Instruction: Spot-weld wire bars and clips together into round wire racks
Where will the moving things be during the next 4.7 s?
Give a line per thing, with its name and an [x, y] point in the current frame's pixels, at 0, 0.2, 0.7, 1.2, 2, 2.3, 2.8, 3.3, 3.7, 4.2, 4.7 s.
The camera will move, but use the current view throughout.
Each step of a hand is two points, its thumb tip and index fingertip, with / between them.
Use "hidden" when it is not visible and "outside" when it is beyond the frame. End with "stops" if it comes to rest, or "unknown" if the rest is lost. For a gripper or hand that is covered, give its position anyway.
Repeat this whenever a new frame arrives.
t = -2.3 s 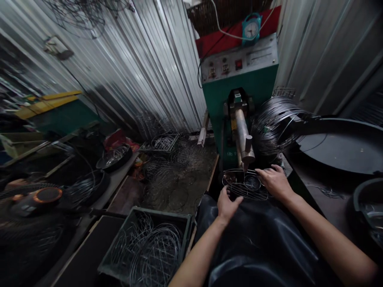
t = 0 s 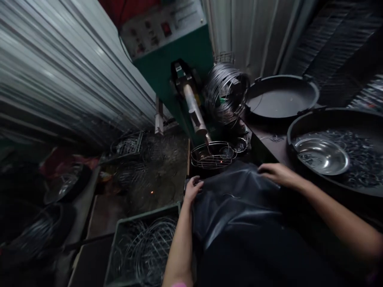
round wire rack: [212, 155] [212, 155] [212, 155] [212, 155] [210, 157] [202, 155] [199, 154] [203, 169] [209, 188] [211, 189] [208, 176]
left hand: [203, 183]/[199, 178] [200, 184]/[196, 181] [207, 172]/[203, 167] [221, 167]/[225, 168] [223, 158]/[228, 155] [208, 167]/[213, 167] [203, 169]/[204, 171] [196, 184]/[199, 184] [203, 197]/[189, 193] [204, 195]/[190, 188] [194, 192]/[187, 187]
right hand: [262, 175]/[259, 175] [233, 195]/[230, 194] [237, 198]/[230, 194] [247, 201]/[245, 204] [252, 199]/[250, 199] [250, 195]/[247, 194] [254, 184]/[253, 183] [252, 182]/[253, 180] [250, 184]/[250, 182] [247, 184]/[248, 183] [248, 181]/[249, 179]

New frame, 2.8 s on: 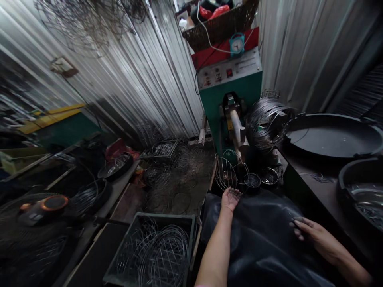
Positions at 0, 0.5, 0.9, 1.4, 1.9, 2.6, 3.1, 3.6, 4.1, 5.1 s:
round wire rack: [231, 171] [233, 187] [236, 209] [238, 211] [238, 195] [235, 173] [245, 183] [248, 179] [248, 173] [239, 164]
left hand: [231, 187]/[232, 190] [223, 200]/[224, 201] [228, 216]/[212, 207] [229, 214]/[215, 203] [222, 207]/[213, 201] [222, 185]/[213, 171] [224, 183]/[218, 176] [225, 183]/[221, 176] [225, 175]/[221, 173] [220, 167]/[217, 169]
right hand: [291, 222]/[289, 221] [289, 219]/[289, 217] [285, 220]/[285, 219] [281, 219]/[282, 219] [284, 215]/[284, 215] [290, 215]/[290, 214] [290, 208]/[290, 208] [276, 191]/[273, 191] [273, 185]/[270, 185] [253, 177]/[250, 178]

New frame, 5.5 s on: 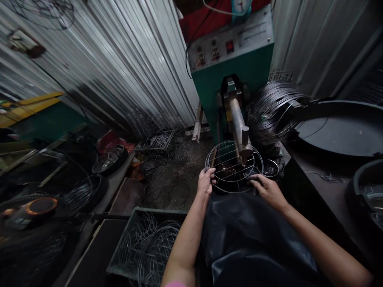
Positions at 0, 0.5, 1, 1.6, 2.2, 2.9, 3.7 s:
right hand: [250, 180]/[248, 180] [251, 174]/[249, 174] [249, 172]/[247, 172] [269, 182]/[266, 182] [250, 175]/[245, 172] [248, 176]/[241, 176] [248, 173]/[245, 174]

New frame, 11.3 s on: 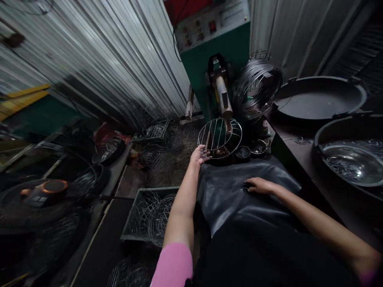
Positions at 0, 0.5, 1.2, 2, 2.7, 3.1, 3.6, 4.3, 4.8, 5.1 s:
left hand: [205, 145]/[204, 148] [207, 151]/[206, 153] [208, 150]/[206, 151] [208, 148]/[204, 151] [208, 149]/[204, 150] [207, 149]/[204, 151] [209, 149]/[204, 151] [207, 142]/[206, 146] [205, 136]/[202, 140] [205, 135]/[202, 139]
right hand: [248, 191]/[243, 187] [249, 204]/[247, 206] [246, 187]/[245, 190] [255, 188]/[256, 192] [255, 180]/[254, 183] [252, 186]/[251, 189] [268, 181]/[266, 185] [264, 169]/[262, 170] [264, 170]/[261, 170] [260, 158]/[259, 161]

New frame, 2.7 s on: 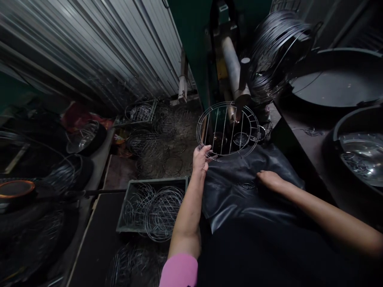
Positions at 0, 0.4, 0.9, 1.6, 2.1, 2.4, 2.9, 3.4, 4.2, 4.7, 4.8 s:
round wire rack: [228, 132] [227, 130] [228, 132] [229, 129] [226, 123] [227, 124] [228, 119] stops
left hand: [210, 145]/[204, 145] [210, 145]/[205, 145] [211, 145]/[205, 145] [209, 134]/[207, 139] [206, 126]/[202, 131] [206, 125]/[202, 130] [207, 122]/[201, 127] [207, 120]/[201, 127] [206, 120]/[202, 128] stops
right hand: [261, 177]/[259, 180] [258, 183]/[255, 186] [276, 179]/[273, 183] [275, 168]/[270, 166] [274, 169]/[268, 167] [275, 157]/[272, 160] [245, 134]/[242, 135] [245, 130]/[242, 132] [244, 126]/[242, 128] [254, 131]/[248, 129] [247, 130]/[241, 128]

